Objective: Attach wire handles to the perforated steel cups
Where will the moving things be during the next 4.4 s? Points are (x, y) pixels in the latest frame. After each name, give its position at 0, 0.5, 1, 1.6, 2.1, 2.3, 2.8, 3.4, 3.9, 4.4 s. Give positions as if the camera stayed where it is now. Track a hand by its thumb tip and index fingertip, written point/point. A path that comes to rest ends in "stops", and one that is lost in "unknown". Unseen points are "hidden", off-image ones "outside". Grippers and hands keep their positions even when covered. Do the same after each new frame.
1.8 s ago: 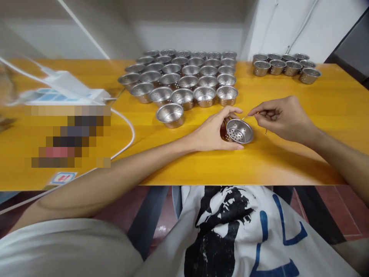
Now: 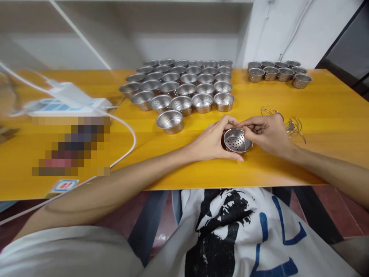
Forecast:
curved wire handle: (242, 128) (243, 127) (241, 132) (240, 135) (238, 126) hidden hidden hidden (240, 128) (238, 129)
left hand: (245, 164)/(239, 127) (246, 160)/(236, 129) (243, 159)/(238, 135) (242, 160)/(238, 135) (237, 158)/(236, 127) (234, 150)/(237, 125) (234, 149)/(235, 129) (233, 150)/(234, 129) (231, 155)/(240, 119) (231, 156)/(243, 117)
right hand: (244, 131)/(237, 131) (242, 128)/(238, 129) (245, 140)/(237, 131) (242, 151)/(244, 144) (239, 128)/(248, 135) (239, 128)/(250, 144) (238, 138)/(248, 147) (237, 136)/(243, 144) (230, 137)/(237, 123) (224, 143)/(243, 124)

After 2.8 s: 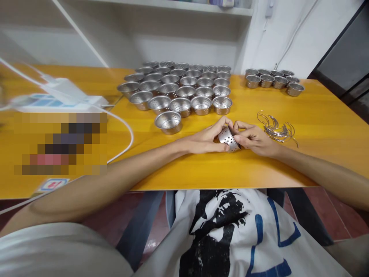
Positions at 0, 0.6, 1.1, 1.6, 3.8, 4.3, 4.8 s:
perforated steel cup: (228, 138) (228, 139) (232, 140) (235, 142) (281, 90) (280, 89) hidden
left hand: (230, 151)/(232, 132) (229, 152)/(231, 132) (227, 157)/(237, 123) (227, 158)/(240, 121) unknown
right hand: (235, 140)/(244, 150) (234, 138)/(240, 146) (227, 139)/(234, 126) (222, 144)/(239, 127) (281, 99)/(279, 97) (283, 100)/(279, 98) (270, 95)/(270, 94)

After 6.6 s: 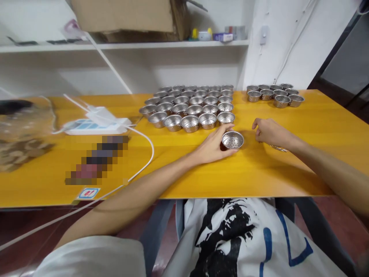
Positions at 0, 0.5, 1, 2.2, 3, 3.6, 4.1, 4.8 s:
perforated steel cup: (232, 141) (234, 141) (234, 142) (237, 145) (239, 146) (236, 145) (236, 145) (238, 149)
curved wire handle: hidden (259, 136) (254, 119) (241, 134) (239, 135) (240, 132) (242, 132) (241, 138)
left hand: (237, 152)/(236, 127) (239, 152)/(237, 128) (238, 155)/(235, 127) (238, 158)/(235, 135) (241, 158)/(235, 134) (241, 157)/(234, 133) (239, 159)/(233, 134) (241, 160)/(237, 141)
right hand: (260, 139)/(252, 131) (265, 132)/(259, 136) (253, 121)/(249, 121) (241, 135)/(235, 137) (241, 133)/(236, 137) (244, 129)/(239, 133) (244, 130)/(240, 134) (242, 135)/(236, 138)

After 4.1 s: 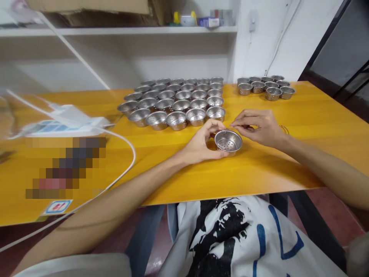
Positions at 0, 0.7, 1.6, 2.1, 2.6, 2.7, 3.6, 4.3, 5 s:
perforated steel cup: (228, 142) (230, 145) (228, 144) (224, 135) (221, 135) (222, 135) (223, 137) stops
curved wire handle: (232, 128) (231, 135) (232, 133) hidden hidden hidden hidden (224, 132) (226, 130)
left hand: (230, 157)/(223, 131) (232, 158)/(228, 138) (224, 145)/(222, 130) (225, 135)/(225, 128) (224, 136)/(225, 127) (224, 136)/(226, 128) (225, 134)/(228, 130) (220, 128)/(225, 136) (220, 121)/(235, 133)
right hand: (235, 126)/(230, 130) (233, 132)/(226, 135) (232, 133)/(238, 144) (229, 128)/(233, 142) (228, 128)/(239, 141) (229, 124)/(241, 139) (225, 132)/(240, 144) (226, 130)/(230, 123) (222, 136)/(236, 137)

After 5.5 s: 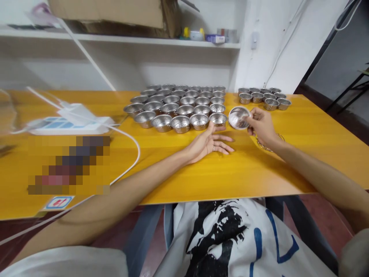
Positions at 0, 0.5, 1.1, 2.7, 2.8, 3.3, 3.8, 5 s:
perforated steel cup: (239, 118) (261, 109) (258, 105) stops
perforated steel cup: (217, 121) (217, 121) (217, 121) (224, 140) (225, 143) (227, 144) (231, 148) (234, 153)
curved wire handle: hidden hidden hidden hidden hidden (259, 138) (263, 132) (238, 143)
left hand: (216, 120)/(228, 130) (218, 122)/(226, 130) (219, 125)/(225, 129) (229, 153)/(220, 148) (230, 154)/(221, 147) (230, 156)/(229, 147) (229, 163)/(234, 132) (229, 167)/(236, 135)
right hand: (240, 116)/(252, 118) (265, 108)/(266, 108) (259, 112)/(259, 109) unknown

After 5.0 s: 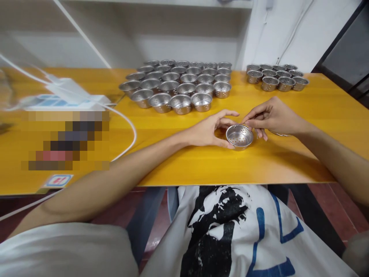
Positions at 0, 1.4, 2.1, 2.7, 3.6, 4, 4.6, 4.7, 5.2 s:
perforated steel cup: (239, 137) (239, 137) (231, 131) (228, 124) (227, 125) (228, 122) (230, 124) (232, 119) (261, 92)
curved wire handle: (245, 125) (240, 127) (235, 124) hidden hidden (235, 117) (235, 118) hidden hidden
left hand: (234, 152)/(242, 117) (233, 151)/(233, 122) (231, 144)/(233, 115) (230, 128)/(236, 120) (230, 129)/(235, 122) (228, 115)/(232, 114) (229, 104)/(237, 118) (227, 101)/(238, 117) (226, 104)/(232, 111)
right hand: (241, 129)/(242, 129) (241, 126)/(238, 123) (235, 126)/(240, 129) (236, 122)/(241, 136) (237, 122)/(241, 132) (237, 116)/(243, 111) (231, 122)/(244, 120) (234, 116)/(247, 116) (261, 93)/(275, 89)

